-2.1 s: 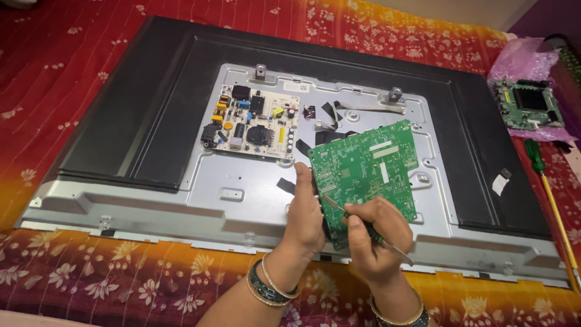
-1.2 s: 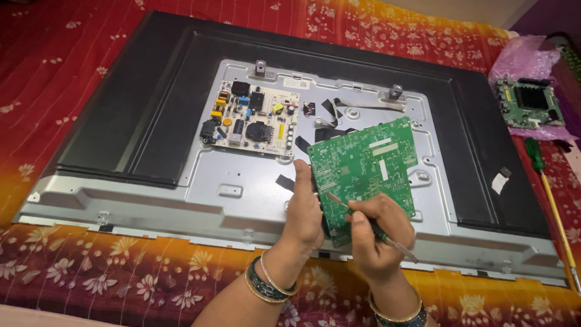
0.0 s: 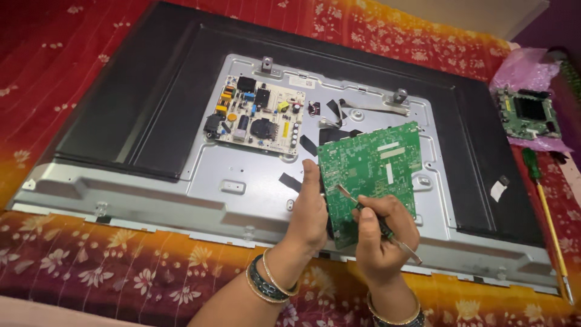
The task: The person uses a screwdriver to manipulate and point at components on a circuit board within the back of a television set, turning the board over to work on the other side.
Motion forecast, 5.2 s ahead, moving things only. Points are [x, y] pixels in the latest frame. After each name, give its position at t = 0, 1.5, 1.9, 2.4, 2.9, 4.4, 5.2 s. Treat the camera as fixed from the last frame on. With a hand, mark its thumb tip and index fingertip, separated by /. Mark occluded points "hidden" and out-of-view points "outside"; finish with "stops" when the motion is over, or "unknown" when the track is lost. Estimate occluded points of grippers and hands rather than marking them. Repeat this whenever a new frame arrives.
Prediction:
large green circuit board: [369, 179] [362, 181] [362, 180] [368, 180] [371, 181] [377, 187] [385, 193]
green-handled metal pry tool: [379, 223] [378, 218] [385, 218] [386, 219] [387, 218] [388, 217] [392, 212]
left hand: [306, 163]/[348, 164] [300, 163]/[342, 165] [300, 162]/[343, 162] [303, 163]/[348, 164] [306, 167]/[350, 167] [312, 171]/[355, 173] [323, 173]/[365, 183]
right hand: [369, 207]/[364, 199] [362, 202]/[362, 195] [371, 202]/[368, 195] [373, 203]/[370, 196] [374, 203]/[373, 194] [375, 202]/[377, 192] [381, 203]/[387, 188]

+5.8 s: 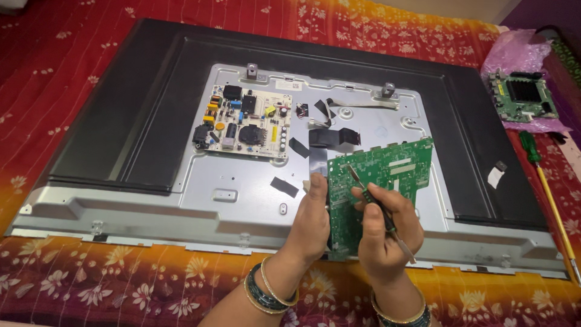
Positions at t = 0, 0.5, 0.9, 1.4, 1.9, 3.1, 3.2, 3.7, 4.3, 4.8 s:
large green circuit board: [376, 193] [376, 194] [376, 194] [375, 195] [376, 194] [378, 196] [378, 197] [346, 177] [382, 161] [369, 164]
green-handled metal pry tool: [382, 213] [379, 215] [379, 216] [381, 219] [382, 219] [377, 223] [379, 223] [418, 183] [442, 189] [432, 184]
left hand: [313, 175]/[358, 185] [312, 175]/[358, 187] [313, 176]/[359, 191] [313, 175]/[358, 191] [313, 176]/[358, 192] [316, 178]/[356, 187] [315, 178]/[355, 186] [267, 157]/[313, 149] [352, 209]/[346, 173] [377, 229]/[381, 214]
right hand: [373, 204]/[374, 188] [371, 205]/[372, 189] [371, 206]/[370, 189] [374, 209]/[371, 192] [373, 207]/[372, 191] [371, 211]/[366, 196] [373, 211]/[368, 194] [414, 166]/[405, 153] [433, 171]/[429, 155] [433, 173]/[420, 153]

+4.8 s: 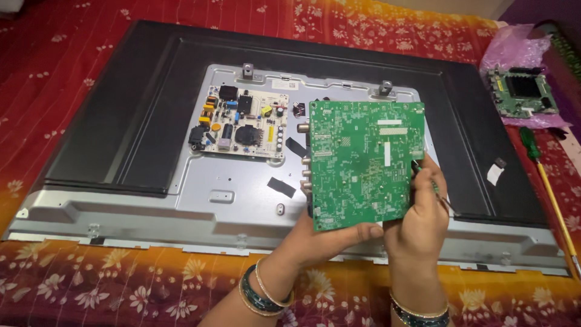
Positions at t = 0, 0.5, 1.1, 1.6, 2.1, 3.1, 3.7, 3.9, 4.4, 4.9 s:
green-handled metal pry tool: [428, 183] [432, 217] [376, 244] [374, 244] [377, 243] [377, 244] [378, 240] [376, 239] [379, 240] [383, 243]
left hand: [374, 229]/[378, 213] [373, 225]/[369, 200] [366, 220]/[360, 193] [367, 221]/[364, 199] [371, 226]/[367, 201] [370, 226]/[367, 200] [369, 219]/[368, 199] [369, 219]/[367, 200] [372, 224]/[370, 201] [373, 228]/[371, 203]
right hand: [429, 171]/[416, 152] [441, 217]/[429, 194] [360, 238]/[356, 218] [357, 238]/[355, 219] [362, 238]/[360, 219] [360, 240]/[357, 221] [363, 232]/[360, 215] [361, 230]/[359, 212] [365, 230]/[363, 213] [365, 231]/[364, 213]

